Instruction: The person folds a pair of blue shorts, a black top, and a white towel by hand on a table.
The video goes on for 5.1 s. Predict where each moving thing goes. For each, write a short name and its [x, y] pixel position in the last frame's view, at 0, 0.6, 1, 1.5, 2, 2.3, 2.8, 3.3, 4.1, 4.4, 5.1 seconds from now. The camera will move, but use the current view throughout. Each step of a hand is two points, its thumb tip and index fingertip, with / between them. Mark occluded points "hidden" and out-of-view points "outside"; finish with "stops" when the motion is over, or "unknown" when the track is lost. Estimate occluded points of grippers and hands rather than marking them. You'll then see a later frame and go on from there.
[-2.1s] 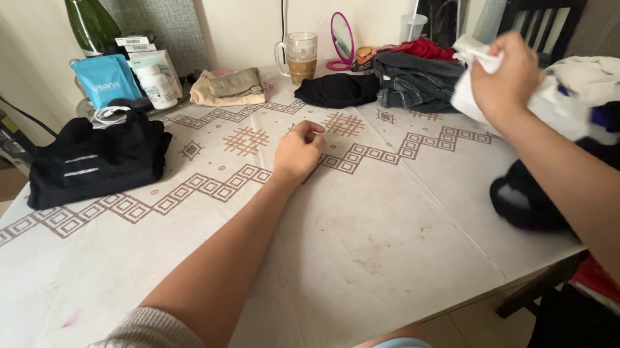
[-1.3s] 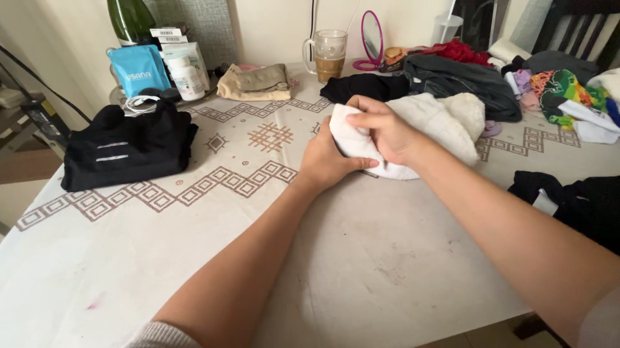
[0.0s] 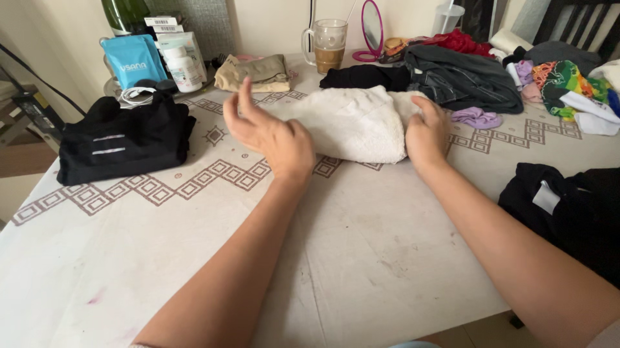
white towel: [344, 124] [335, 127] [341, 126] [342, 122] [338, 129] [334, 129] [300, 131] [311, 142] [329, 111] [328, 134] [337, 130]
left hand: [281, 125]/[245, 84] [367, 167]/[338, 113] [343, 152]/[340, 116] [332, 112]/[328, 115] [294, 113]/[292, 108] [268, 109]/[278, 103] [181, 85]/[183, 78] [244, 116]/[208, 101] [256, 114]/[244, 63] [240, 134]/[216, 93] [338, 156]/[317, 114]
right hand: [413, 118]/[412, 100] [388, 119]/[388, 103] [367, 134]/[375, 106] [359, 152]/[332, 140] [365, 131]/[350, 106] [383, 124]/[377, 108] [371, 131]/[384, 114] [358, 143]/[372, 114] [399, 106]/[429, 90] [395, 120]/[415, 103] [389, 129]/[396, 100]

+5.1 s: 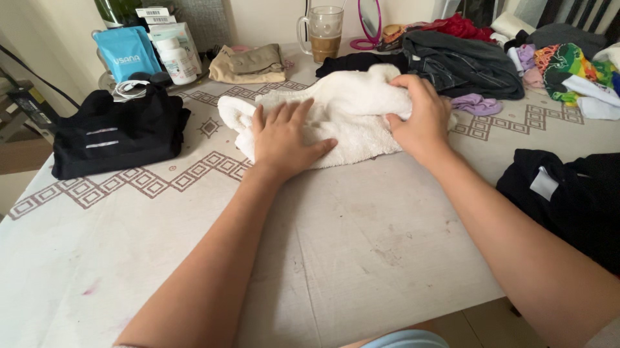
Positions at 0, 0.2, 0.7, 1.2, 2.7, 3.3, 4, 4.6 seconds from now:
white towel: [334, 118] [339, 115] [328, 122] [332, 128] [309, 129] [303, 180] [319, 174] [344, 155]
left hand: [335, 145]/[314, 102] [335, 146]/[326, 81] [325, 138]/[322, 78] [326, 141]/[326, 99] [292, 133]/[284, 105] [236, 132]/[229, 115] [279, 145]/[262, 116] [285, 124]/[264, 104]
right hand: [389, 116]/[395, 86] [382, 116]/[380, 104] [374, 120]/[363, 118] [372, 126]/[360, 96] [360, 145]/[356, 122] [378, 101]/[377, 84] [350, 123]/[356, 93] [389, 105]/[405, 89]

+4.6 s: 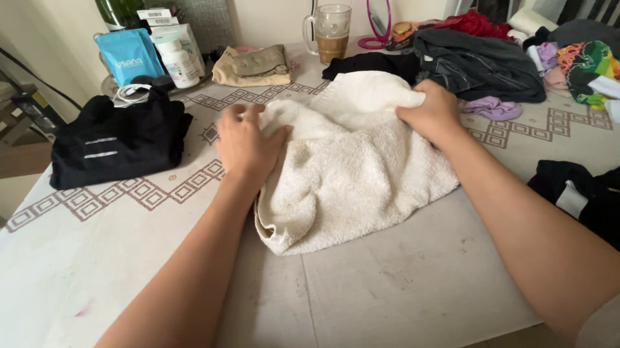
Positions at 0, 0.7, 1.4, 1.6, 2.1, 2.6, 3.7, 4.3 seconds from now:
white towel: [351, 162] [352, 151] [346, 148] [347, 149] [351, 148] [320, 134] [311, 126] [310, 121]
left hand: [289, 131]/[267, 110] [281, 139]/[247, 123] [235, 123]/[220, 106] [245, 133]/[229, 117] [281, 150]/[271, 124] [222, 128]/[219, 97] [302, 138]/[297, 124] [302, 154]/[308, 127]
right hand: [399, 109]/[415, 92] [415, 91]/[440, 83] [438, 84]/[459, 75] [433, 89]/[445, 72] [426, 75]/[434, 52] [399, 99]/[420, 58] [373, 99]/[376, 69] [357, 126]/[354, 110]

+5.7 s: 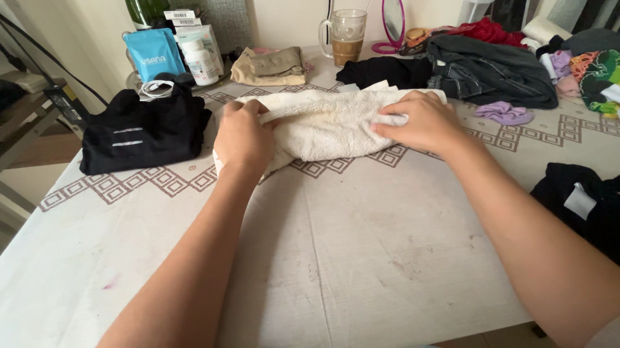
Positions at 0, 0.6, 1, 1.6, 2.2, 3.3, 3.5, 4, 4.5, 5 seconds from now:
white towel: [325, 124] [325, 125] [324, 122] [330, 103] [324, 102] [319, 117] [317, 120] [323, 153] [329, 193] [335, 159]
left hand: [272, 122]/[262, 111] [304, 132]/[272, 117] [312, 165]/[281, 117] [277, 124]/[276, 101] [256, 110]/[263, 88] [262, 154]/[268, 119] [252, 165]/[261, 124] [210, 198]/[229, 164] [190, 270]/[229, 239] [214, 139]/[203, 123]
right hand: [379, 129]/[383, 115] [400, 132]/[393, 100] [395, 141]/[392, 96] [408, 118]/[414, 92] [408, 123]/[411, 91] [396, 127]/[404, 96] [406, 133]/[412, 100] [462, 155]/[456, 125] [494, 194]/[474, 187] [471, 109]/[462, 93]

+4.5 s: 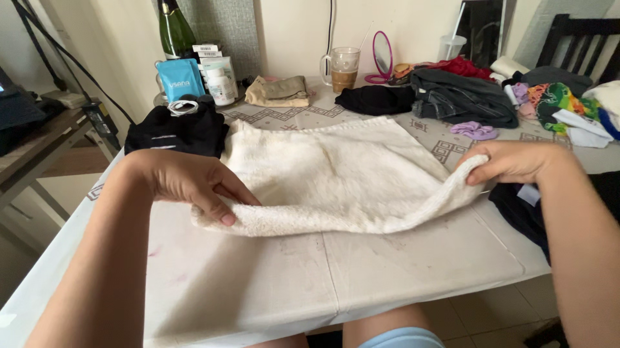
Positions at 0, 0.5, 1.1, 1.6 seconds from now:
white towel: [334, 179] [339, 154] stops
left hand: [232, 224]/[257, 209] [247, 133]/[235, 124] [233, 143]/[231, 125] [238, 165]/[224, 142]
right hand: [467, 183]/[452, 180] [444, 116]/[438, 105] [448, 119]/[446, 105] [442, 134]/[438, 122]

